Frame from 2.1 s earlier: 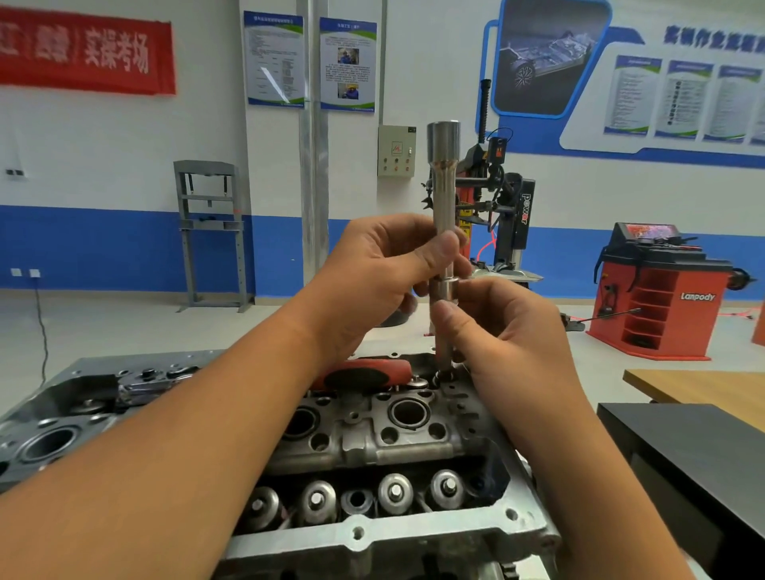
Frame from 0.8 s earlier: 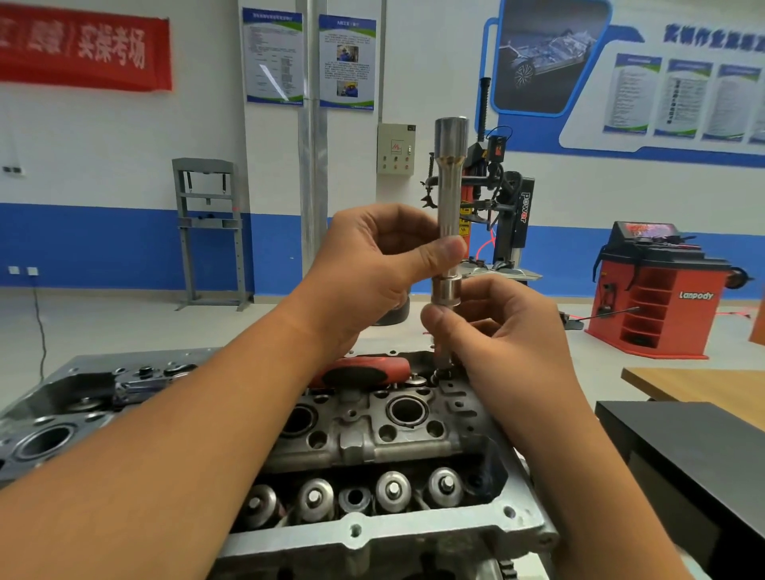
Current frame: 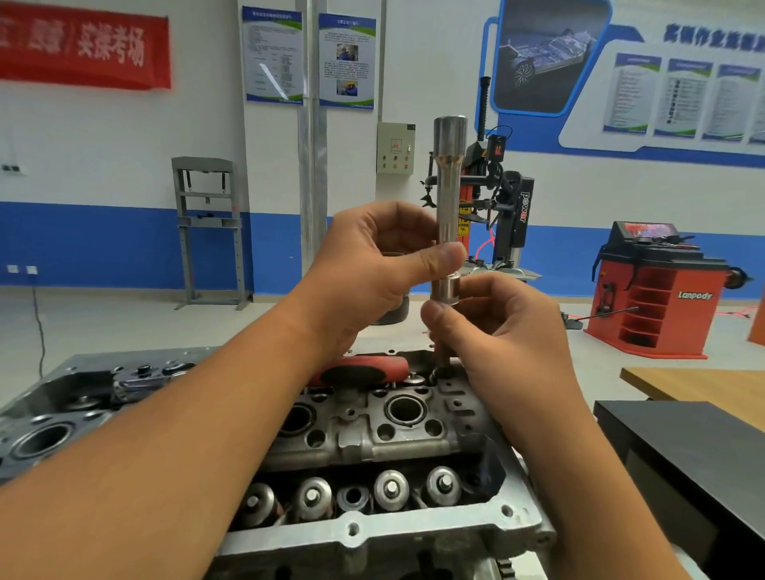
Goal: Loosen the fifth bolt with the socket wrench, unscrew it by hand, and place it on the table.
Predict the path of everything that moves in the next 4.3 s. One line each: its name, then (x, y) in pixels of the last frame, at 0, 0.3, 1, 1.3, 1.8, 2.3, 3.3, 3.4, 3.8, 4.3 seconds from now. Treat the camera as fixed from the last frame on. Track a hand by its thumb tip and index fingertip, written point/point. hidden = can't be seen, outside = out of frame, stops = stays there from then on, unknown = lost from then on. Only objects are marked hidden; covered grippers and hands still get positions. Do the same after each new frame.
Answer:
left hand: (454, 250)/(443, 237) (451, 248)/(441, 240) (442, 254)/(457, 240) (448, 241)/(462, 241) (446, 261)/(460, 251) (452, 255)/(449, 261) (443, 232)/(455, 247) (434, 238)/(453, 244) (439, 244)/(456, 244) (445, 241)/(451, 243)

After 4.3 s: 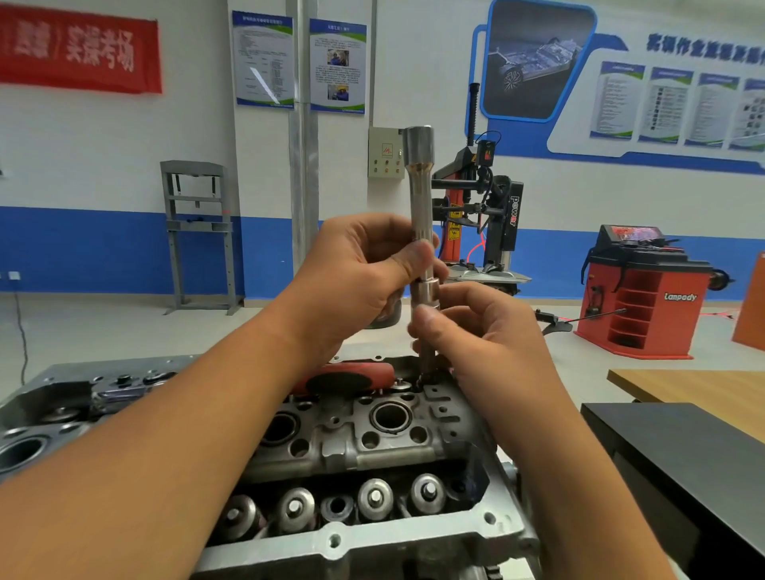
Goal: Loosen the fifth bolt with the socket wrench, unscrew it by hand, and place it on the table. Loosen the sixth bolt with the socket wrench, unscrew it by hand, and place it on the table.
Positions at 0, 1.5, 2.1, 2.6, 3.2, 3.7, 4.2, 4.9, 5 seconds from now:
steel socket extension bar with bit: (423, 246) (494, 71) outside hidden hidden hidden outside (208, 270) (207, 267)
red-handled ratchet wrench: (316, 379) (316, 379) (316, 379) (316, 379) (316, 379) (316, 379) (232, 380) (342, 202) (332, 215)
long dark cylinder head bolt: (427, 378) (452, 329) hidden hidden hidden hidden hidden hidden hidden
left hand: (429, 248)/(435, 249) (516, 57)/(483, 108) outside unknown
right hand: (412, 313)/(414, 308) (453, 247)/(460, 263) unknown

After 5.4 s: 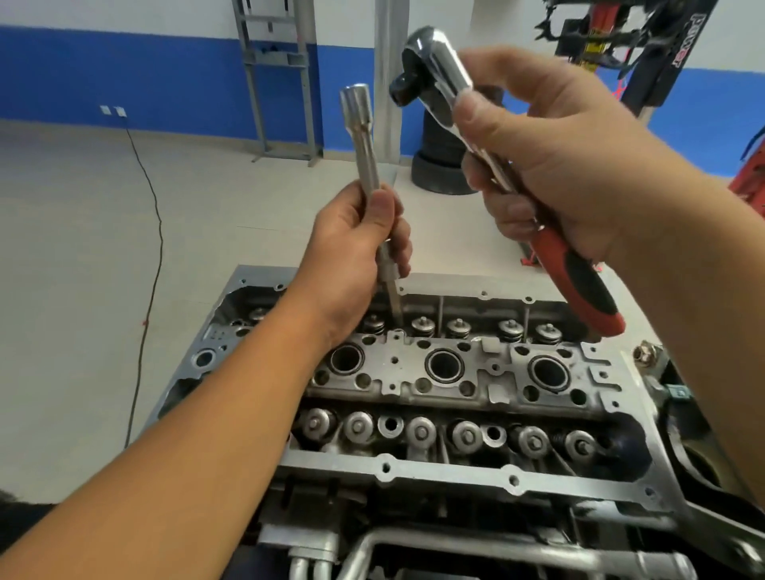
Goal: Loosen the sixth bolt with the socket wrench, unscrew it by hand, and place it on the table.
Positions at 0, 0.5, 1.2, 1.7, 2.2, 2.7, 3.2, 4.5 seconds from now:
steel socket extension bar with bit: (375, 206) (378, 218) (414, 233) (404, 225) (404, 220) (412, 224) (405, 215) (403, 232)
red-handled ratchet wrench: (508, 185) (597, 93) (619, 6) (592, 22) outside (609, 23) (616, 0) (563, 101)
left hand: (387, 188)/(402, 212) (386, 212)/(404, 218) (427, 253)/(429, 242) (422, 235)/(423, 220) (420, 227)/(429, 204) (421, 232)/(435, 220) (408, 215)/(430, 211) (461, 171)/(447, 201)
right hand: (455, 94)/(433, 70) outside outside (458, 32)/outside (468, 24)/outside (473, 38)/outside (481, 20)/outside (340, 40)/(439, 91)

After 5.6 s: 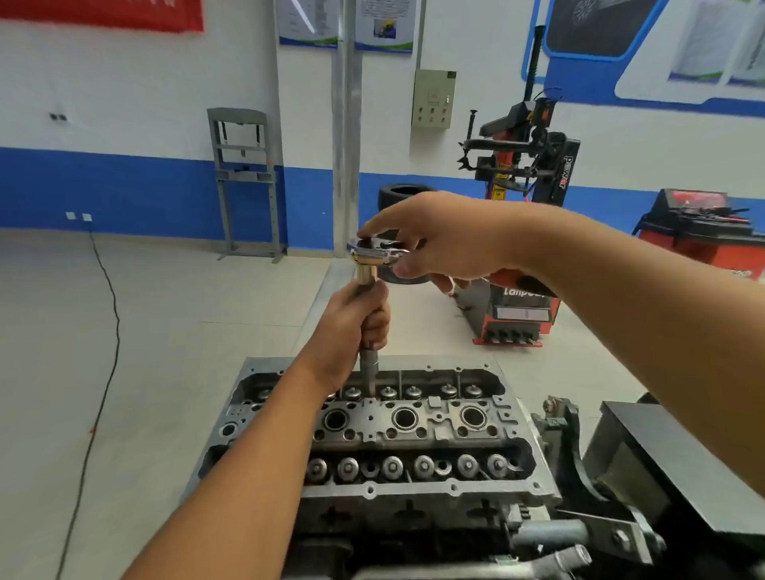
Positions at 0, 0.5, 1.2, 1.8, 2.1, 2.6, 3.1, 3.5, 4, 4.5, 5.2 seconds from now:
red-handled ratchet wrench: (460, 265) (443, 232) (473, 378) (469, 409) (439, 459) (419, 458) stops
left hand: (386, 284)/(379, 310) (363, 288)/(382, 306) (365, 318)/(364, 303) (362, 324)/(373, 313) (364, 322)/(373, 311) (371, 337)/(363, 318) (370, 324)/(378, 321) (369, 335)/(376, 322) (363, 331)/(376, 324) (376, 341)/(381, 331) (378, 333)/(382, 332)
right hand: (398, 263)/(359, 230) (393, 234)/(349, 213) (414, 366)/(399, 336) (408, 388)/(409, 381) (378, 459)/(364, 441) (352, 262)/(357, 265) (353, 264)/(346, 277) (347, 269)/(349, 283) (348, 270)/(338, 290) (332, 283)/(348, 286) (364, 250)/(358, 269)

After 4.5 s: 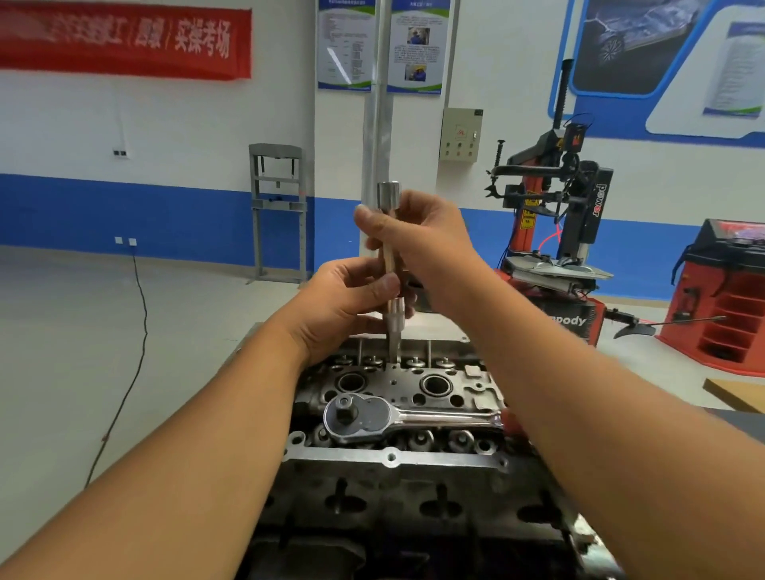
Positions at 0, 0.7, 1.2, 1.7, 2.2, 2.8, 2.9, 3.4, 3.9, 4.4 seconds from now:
left hand: (404, 280)/(410, 276) (407, 278)/(411, 277) (400, 264)/(419, 276) (397, 266)/(417, 274) (401, 269)/(416, 278) (408, 272)/(409, 274) (404, 264)/(416, 275) (402, 266)/(418, 275) (401, 272)/(421, 270) (399, 278)/(419, 273)
right hand: (355, 210)/(374, 224) (394, 169)/(386, 199) (398, 181)/(386, 202) (402, 178)/(380, 206) (406, 175)/(382, 201) (401, 183)/(395, 202) (402, 180)/(393, 203) (401, 179)/(386, 204) (410, 173)/(384, 201) (408, 173)/(386, 199)

